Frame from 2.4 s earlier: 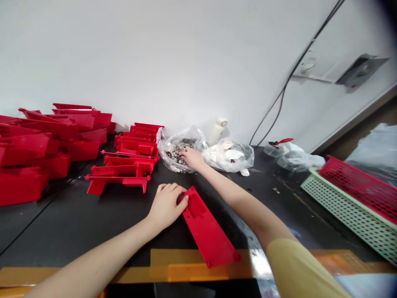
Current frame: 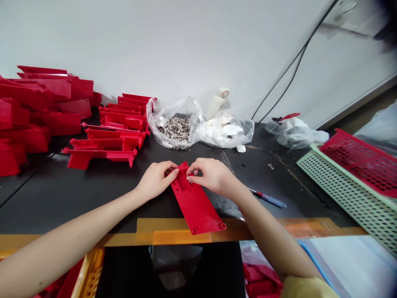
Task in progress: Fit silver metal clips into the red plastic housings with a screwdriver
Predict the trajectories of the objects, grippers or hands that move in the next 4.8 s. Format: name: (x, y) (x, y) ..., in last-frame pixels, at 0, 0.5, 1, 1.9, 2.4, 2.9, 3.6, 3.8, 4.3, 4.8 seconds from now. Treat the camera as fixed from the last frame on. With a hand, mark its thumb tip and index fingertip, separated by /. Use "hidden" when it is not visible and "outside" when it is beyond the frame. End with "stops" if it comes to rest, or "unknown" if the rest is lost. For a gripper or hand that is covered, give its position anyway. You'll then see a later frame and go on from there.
silver metal clip: (188, 177) (190, 177) (190, 178) (186, 170) (183, 166) (183, 184) (187, 164) (180, 166) (178, 168) (181, 172)
right hand: (190, 177)/(189, 176) (194, 179)/(191, 179) (193, 181)/(189, 177) (191, 177)/(192, 179) (185, 165)/(186, 160) (187, 185)/(184, 183) (188, 163)/(186, 166) (182, 165)/(184, 167) (180, 168)/(183, 170) (188, 168)/(185, 167)

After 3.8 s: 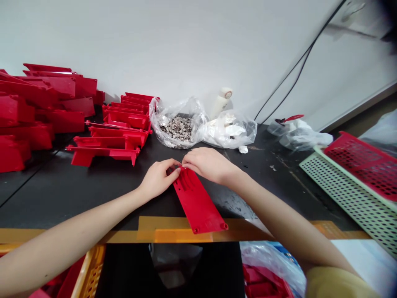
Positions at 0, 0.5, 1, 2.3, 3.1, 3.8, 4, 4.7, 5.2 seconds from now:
left hand: (180, 169)/(182, 168) (179, 169)/(180, 171) (179, 169)/(182, 168) (179, 169)/(181, 169) (180, 169)/(181, 171) (174, 166)/(177, 171) stops
right hand: (185, 164)/(186, 167) (182, 167)/(186, 169) (190, 168)/(187, 166) (204, 157)/(201, 155) (226, 137)/(229, 134) (204, 145)/(202, 146) (180, 170)/(180, 172) (179, 172)/(178, 173) (216, 157)/(212, 155)

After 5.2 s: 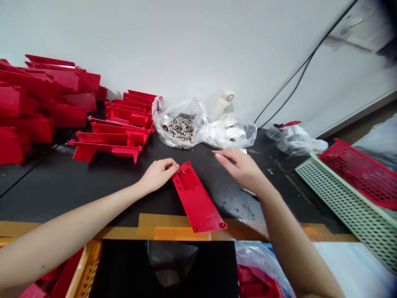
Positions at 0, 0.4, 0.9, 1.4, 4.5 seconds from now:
red plastic housing: (197, 199) (201, 192) (205, 191) (202, 205) (201, 203)
purple-handled screwdriver: (254, 195) (254, 195) (263, 186) (214, 159) (188, 160)
silver metal clip: (184, 172) (184, 171) (183, 178) (182, 180) (180, 181)
left hand: (177, 167)/(177, 173) (179, 168)/(174, 174) (183, 184)/(175, 188) (180, 188)/(174, 191) (183, 193)/(172, 195)
right hand: (218, 158)/(213, 156) (264, 196)/(261, 195) (248, 182)/(240, 168) (207, 154)/(211, 150) (187, 157)/(193, 174)

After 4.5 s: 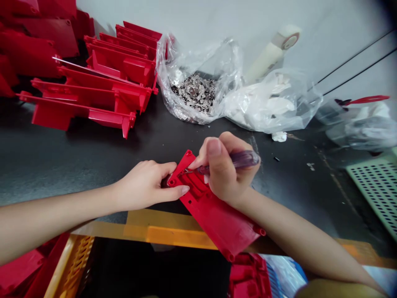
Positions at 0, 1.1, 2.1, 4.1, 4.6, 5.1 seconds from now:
purple-handled screwdriver: (223, 164) (230, 171) (230, 171) (241, 164) (232, 177) (231, 175)
right hand: (207, 141)/(212, 170) (216, 147)/(204, 185) (211, 144)/(208, 185) (254, 120)/(224, 162) (218, 155)/(215, 182) unknown

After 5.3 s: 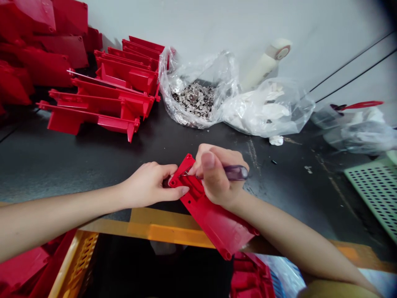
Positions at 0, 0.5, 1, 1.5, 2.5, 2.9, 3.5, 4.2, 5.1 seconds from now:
purple-handled screwdriver: (223, 173) (244, 131) (228, 152) (235, 150) (204, 163) (196, 165) (196, 166) (197, 168) (212, 156)
right hand: (204, 154)/(209, 184) (243, 99)/(234, 128) (204, 130)/(214, 158) (237, 106)/(231, 147) (247, 82)/(246, 157) (228, 92)/(235, 159) (221, 100)/(233, 160) (230, 107)/(230, 166) (254, 96)/(245, 147)

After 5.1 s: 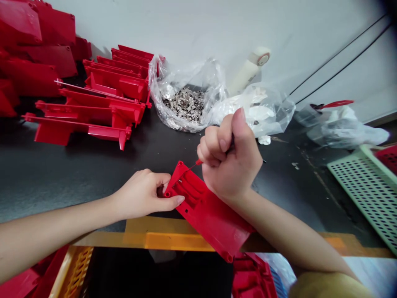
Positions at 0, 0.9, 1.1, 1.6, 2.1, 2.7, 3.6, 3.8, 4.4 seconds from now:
red plastic housing: (208, 211) (207, 211) (207, 212) (207, 212) (206, 212) (207, 212) (207, 212) (207, 212) (223, 149)
purple-handled screwdriver: (201, 161) (199, 164) (198, 164) (197, 166) (196, 167) (198, 166) (194, 168) (199, 169) (296, 178)
left hand: (183, 199)/(166, 199) (184, 199)/(167, 199) (184, 199)/(166, 199) (183, 198)/(166, 198) (182, 200)/(165, 199) (183, 199)/(167, 198) (182, 199)/(166, 198) (183, 198)/(169, 197) (197, 176)/(188, 170)
right hand: (234, 105)/(230, 152) (226, 120)/(227, 157) (225, 118)/(225, 156) (224, 123)/(224, 159) (220, 125)/(224, 160) (221, 124)/(221, 165) (217, 127)/(217, 167) (223, 122)/(218, 158) (319, 165)/(315, 170)

